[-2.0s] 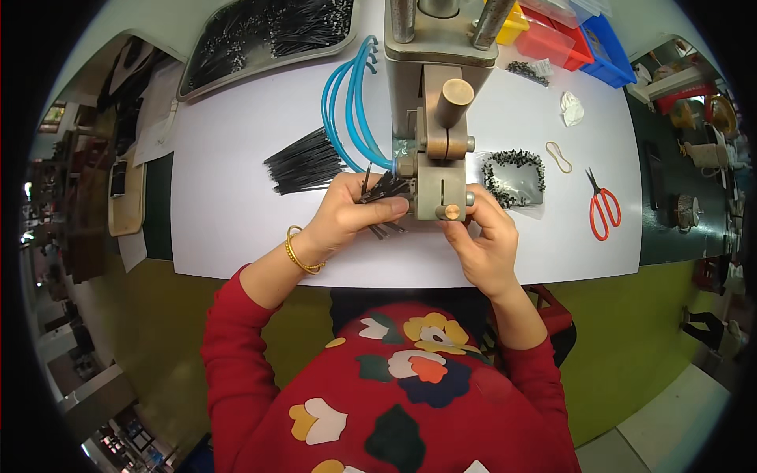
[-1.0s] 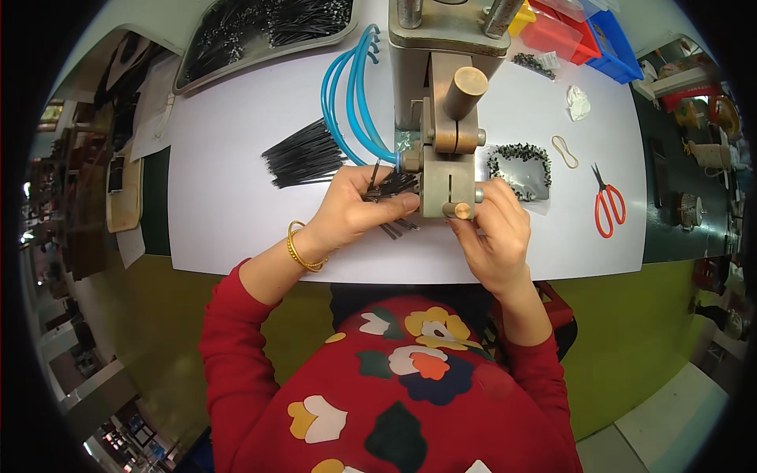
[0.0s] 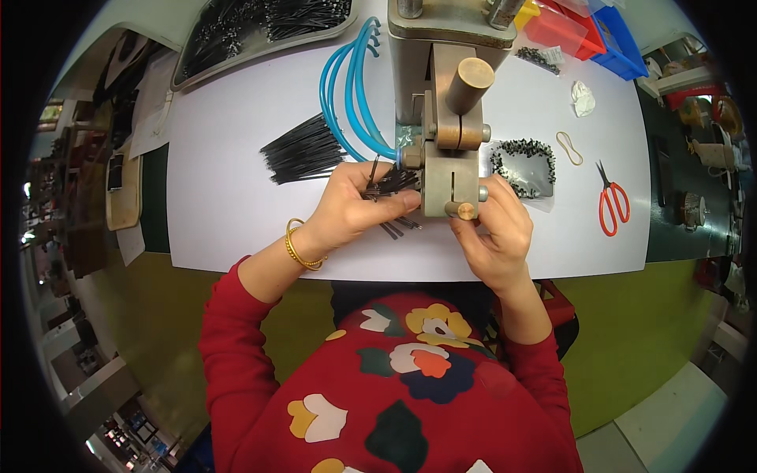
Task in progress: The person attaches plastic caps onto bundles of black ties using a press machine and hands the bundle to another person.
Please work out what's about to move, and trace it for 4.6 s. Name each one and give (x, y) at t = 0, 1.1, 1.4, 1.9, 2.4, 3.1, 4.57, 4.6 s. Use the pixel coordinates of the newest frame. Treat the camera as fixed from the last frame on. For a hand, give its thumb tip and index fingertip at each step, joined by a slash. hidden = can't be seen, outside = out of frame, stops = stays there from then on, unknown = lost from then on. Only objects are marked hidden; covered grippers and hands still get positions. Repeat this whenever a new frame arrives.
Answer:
bundle of black ties: (392, 186) (337, 197) (325, 180) (324, 186) (329, 183) (400, 179) (402, 182) (396, 185)
left hand: (411, 203)/(419, 186) (365, 206)/(367, 188) (356, 181)/(350, 178) (351, 196)/(352, 162) (354, 183)/(343, 183) (411, 195)/(415, 189) (418, 204)/(421, 189) (414, 207)/(418, 187)
right hand: (452, 211)/(457, 204) (508, 200)/(512, 194) (524, 191)/(531, 192) (525, 193)/(532, 195) (528, 192)/(534, 192) (464, 208)/(466, 209) stops

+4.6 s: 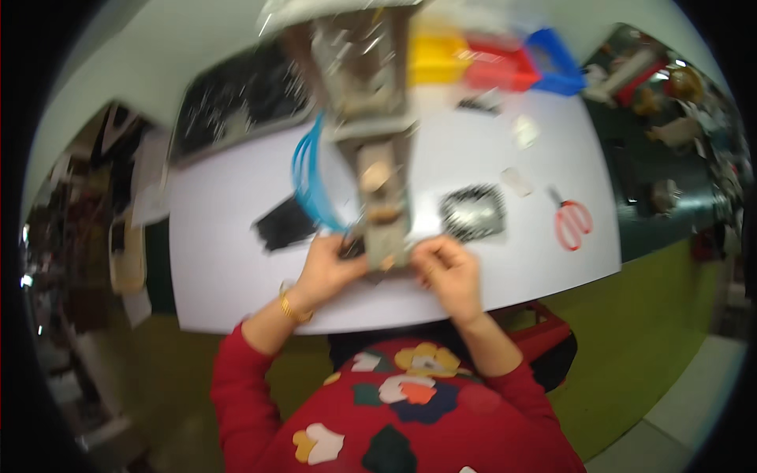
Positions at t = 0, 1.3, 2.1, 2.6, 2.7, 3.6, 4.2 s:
bundle of black ties: (351, 246) (322, 236) (321, 232) (315, 232) (320, 229) (325, 245) (319, 236)
left hand: (368, 263)/(372, 246) (338, 242)/(323, 253) (337, 236)/(318, 253) (326, 230)/(314, 249) (318, 246)/(310, 261) (341, 245)/(324, 261) (331, 238)/(317, 257)
right hand: (411, 257)/(408, 256) (469, 235)/(476, 234) (476, 237)/(483, 235) (478, 239)/(486, 237) (481, 236)/(490, 234) (482, 241)/(489, 240) (474, 237)/(480, 236)

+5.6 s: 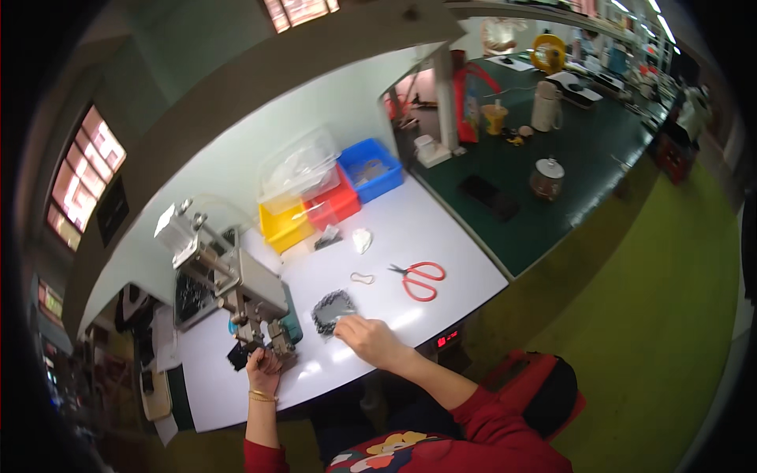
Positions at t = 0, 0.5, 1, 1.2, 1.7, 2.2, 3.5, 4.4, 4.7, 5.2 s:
bundle of black ties: (257, 351) (270, 348) (278, 348) (277, 349) (268, 345) (270, 346) (270, 346) (281, 365) (262, 349) (268, 345)
left hand: (258, 347)/(259, 360) (281, 347)/(283, 342) (284, 349)/(291, 349) (285, 349)/(291, 348) (275, 346)/(283, 339) (277, 347)/(285, 339) (279, 346)/(286, 349) (292, 366)/(287, 367) (270, 350)/(278, 353) (274, 349)/(283, 348)
right hand: (346, 334)/(346, 331) (355, 317)/(351, 315) (355, 307)/(351, 304) (356, 310)/(354, 308) (294, 346)/(294, 343) (296, 347)/(294, 343) (301, 338)/(299, 344) (298, 357)/(297, 359) (347, 317)/(346, 316) (361, 313)/(359, 310)

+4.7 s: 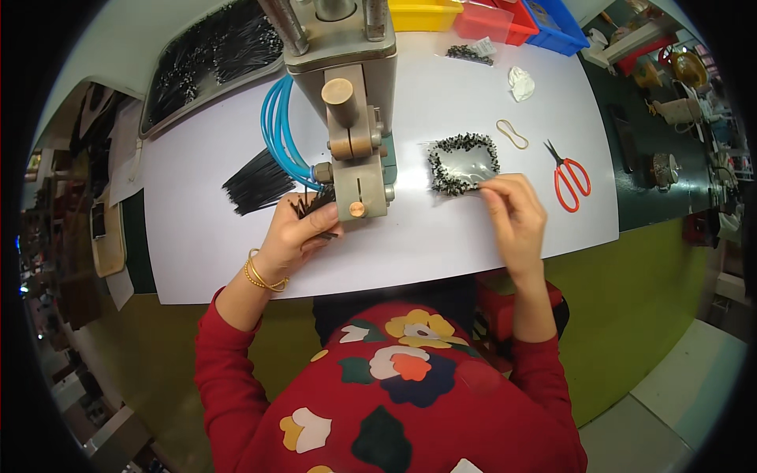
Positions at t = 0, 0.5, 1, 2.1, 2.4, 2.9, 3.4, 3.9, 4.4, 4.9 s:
bundle of black ties: (315, 206) (330, 199) (331, 199) (339, 204) (323, 207) (323, 205) (334, 203) (331, 199) (332, 202) (334, 205)
left hand: (336, 211)/(343, 215) (346, 213)/(357, 209) (351, 208)/(356, 202) (358, 214)/(366, 205) (362, 217)/(368, 199) (349, 216)/(361, 202) (350, 214)/(361, 205) (353, 205)/(362, 197) (354, 206)/(361, 198) (354, 214)/(359, 207)
right hand: (485, 192)/(483, 190) (496, 190)/(498, 187) (390, 216)/(388, 209) (426, 203)/(425, 197) (504, 186)/(504, 183) (496, 191)/(498, 186) (409, 216)/(404, 219) (387, 214)/(389, 206) (385, 216)/(388, 210) (411, 206)/(399, 208)

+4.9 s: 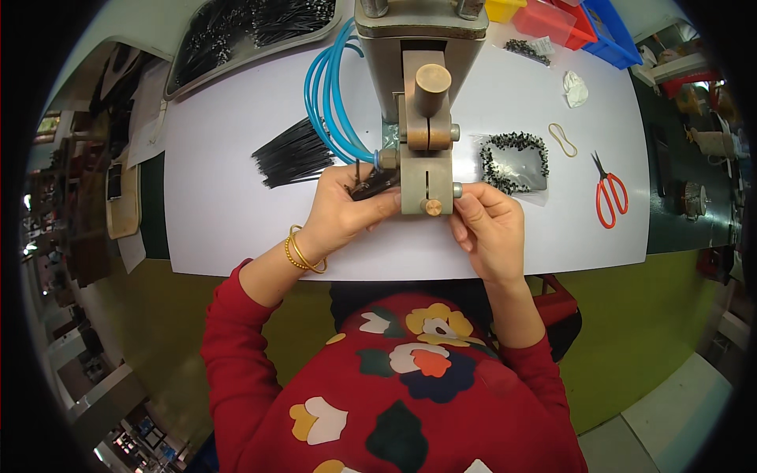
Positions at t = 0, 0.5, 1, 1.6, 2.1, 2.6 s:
bundle of black ties: (374, 184) (345, 160) (200, 56) (218, 51) hidden hidden
left hand: (398, 198)/(403, 191) (362, 168)/(362, 176) (206, 30)/(193, 37) (202, 47)/(201, 42) (135, 251)/(126, 244) unknown
right hand: (461, 198)/(446, 197) (485, 203)/(470, 207) (503, 222)/(494, 221) (507, 215)/(498, 215) (542, 206)/(538, 189) unknown

